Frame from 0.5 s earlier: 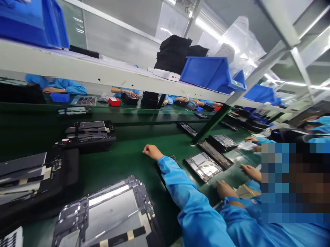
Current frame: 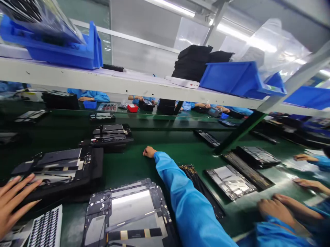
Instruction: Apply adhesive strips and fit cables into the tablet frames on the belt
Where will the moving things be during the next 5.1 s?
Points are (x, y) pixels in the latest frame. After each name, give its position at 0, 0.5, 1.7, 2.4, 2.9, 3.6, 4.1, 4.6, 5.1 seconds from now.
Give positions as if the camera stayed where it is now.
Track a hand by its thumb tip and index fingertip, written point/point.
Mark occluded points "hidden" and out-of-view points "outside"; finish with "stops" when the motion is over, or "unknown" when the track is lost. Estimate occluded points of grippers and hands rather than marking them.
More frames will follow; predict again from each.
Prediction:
tablet frame with silver panel and taped cables: (129, 218) (129, 218) (129, 218) (129, 218) (129, 218) (129, 218) (131, 230) stops
black foam tray stack with tablet frame: (58, 170) (58, 170) (49, 183) (64, 170) stops
right hand: (146, 150)/(147, 146) (175, 172)/(173, 170) (74, 159)/(75, 153) unknown

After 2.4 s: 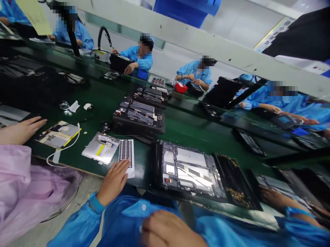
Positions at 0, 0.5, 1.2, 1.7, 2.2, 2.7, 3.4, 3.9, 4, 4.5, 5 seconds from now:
tablet frame with silver panel and taped cables: (190, 170) (190, 170) (190, 170) (188, 164) (190, 164) (191, 163) (191, 163) (192, 169) (192, 169) (192, 169) (189, 164)
left hand: (127, 174)/(132, 162) (126, 175)/(125, 157) (147, 180)/(152, 172) (190, 193)/(196, 192) (182, 192)/(189, 191) (180, 192)/(187, 189) (183, 191)/(189, 189) (145, 181)/(150, 176) (130, 173)/(133, 161) (127, 172)/(127, 158) (168, 195)/(183, 197)
right hand: (141, 231)/(131, 232) (130, 168)/(129, 167) (204, 209)/(198, 206) (212, 196)/(206, 192) (205, 195)/(199, 191) (195, 192)/(190, 186) (196, 195)/(192, 188) (171, 215)/(165, 213) (144, 204)/(139, 201) (129, 165)/(127, 166) (229, 197)/(224, 194)

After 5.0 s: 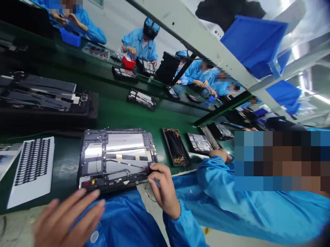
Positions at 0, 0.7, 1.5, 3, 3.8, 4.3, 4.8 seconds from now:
tablet frame with silver panel and taped cables: (119, 158) (119, 157) (120, 157) (121, 119) (123, 121) stops
tablet frame with silver panel and taped cables: (142, 100) (142, 100) (142, 100) (142, 100) (128, 88) (129, 156) (122, 161)
left hand: (91, 208)/(102, 206) (139, 185)/(145, 179) (140, 182)/(145, 178) unknown
right hand: (154, 179)/(149, 178) (150, 176)/(146, 173) (153, 178)/(147, 174) (138, 129)/(140, 120) (142, 91)/(142, 92) (155, 152)/(154, 150) outside

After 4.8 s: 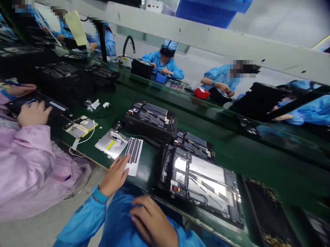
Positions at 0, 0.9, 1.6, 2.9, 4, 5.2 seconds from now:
tablet frame with silver panel and taped cables: (204, 182) (204, 182) (207, 173) (204, 179) (203, 173) (202, 173)
left hand: (128, 169)/(132, 156) (149, 184)/(154, 178) (191, 198)/(197, 198) (163, 189)/(169, 184) unknown
right hand: (136, 216)/(132, 213) (210, 220)/(203, 215) (204, 205)/(197, 196) (173, 222)/(168, 220) (238, 226)/(233, 221) (231, 219)/(236, 208)

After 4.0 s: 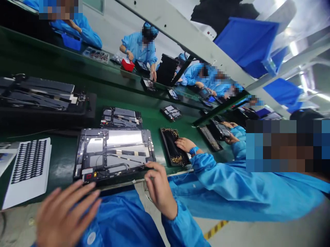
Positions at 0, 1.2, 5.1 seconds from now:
right hand: (147, 180)/(143, 179) (148, 174)/(147, 165) outside

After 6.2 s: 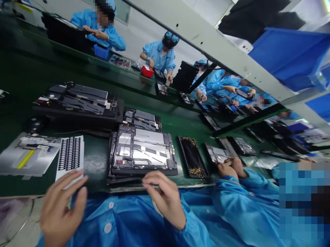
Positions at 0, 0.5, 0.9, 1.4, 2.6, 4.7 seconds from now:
left hand: (87, 188)/(89, 176) (130, 174)/(137, 170) (131, 174)/(137, 169) (136, 172)/(140, 169) (139, 168)/(142, 167) unknown
right hand: (145, 186)/(142, 185) (150, 176)/(142, 171) (148, 177)/(141, 171) (149, 175)/(148, 170) (146, 170)/(144, 166) (173, 172)/(170, 171)

